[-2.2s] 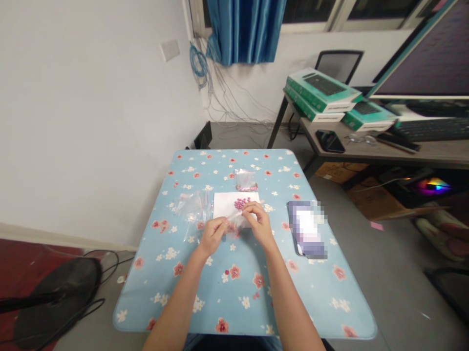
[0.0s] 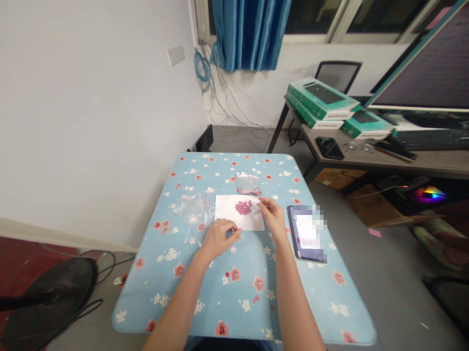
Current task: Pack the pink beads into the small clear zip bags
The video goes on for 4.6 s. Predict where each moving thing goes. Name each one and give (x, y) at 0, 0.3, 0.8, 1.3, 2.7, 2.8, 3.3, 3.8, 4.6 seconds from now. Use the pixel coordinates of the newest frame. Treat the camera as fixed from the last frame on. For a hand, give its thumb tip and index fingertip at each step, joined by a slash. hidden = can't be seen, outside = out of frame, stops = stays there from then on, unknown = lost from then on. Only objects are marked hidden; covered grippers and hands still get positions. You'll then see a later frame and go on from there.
small translucent plastic tray: (194, 209) (194, 209) (194, 209) (198, 203) (233, 219) stops
left hand: (240, 230)/(237, 237) (229, 223)/(227, 225) (202, 211)/(196, 191) (205, 210)/(201, 195) (238, 229)/(234, 210) stops
right hand: (259, 204)/(258, 200) (259, 207)/(258, 204) (258, 208)/(256, 205) (257, 210)/(254, 206) (244, 216)/(242, 215) (242, 218)/(240, 216) (255, 214)/(253, 211) (269, 208)/(266, 206) (267, 230)/(261, 223)

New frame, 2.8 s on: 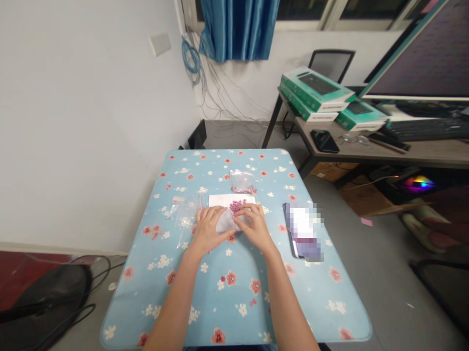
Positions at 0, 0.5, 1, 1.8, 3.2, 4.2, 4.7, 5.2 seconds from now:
right hand: (236, 218)/(234, 217) (250, 213)/(247, 210) (264, 207)/(261, 205) (263, 229)/(257, 223) (246, 214)/(242, 213) (244, 214)/(244, 213) (243, 214)/(242, 213) (239, 213)/(239, 215)

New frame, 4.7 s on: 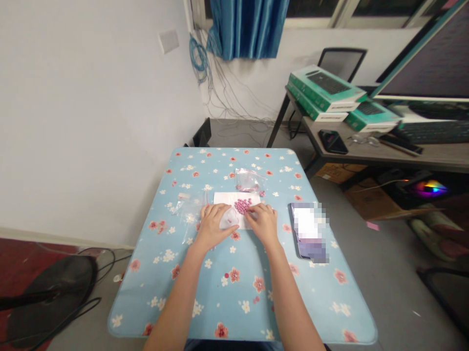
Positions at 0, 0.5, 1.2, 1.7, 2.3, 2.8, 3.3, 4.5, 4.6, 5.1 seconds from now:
right hand: (247, 212)/(246, 212) (244, 212)/(243, 213) (246, 214)/(245, 213) (244, 214)/(243, 215) (237, 216)/(235, 216) (242, 213)/(242, 215) (243, 212)/(242, 214) (246, 212)/(244, 211) stops

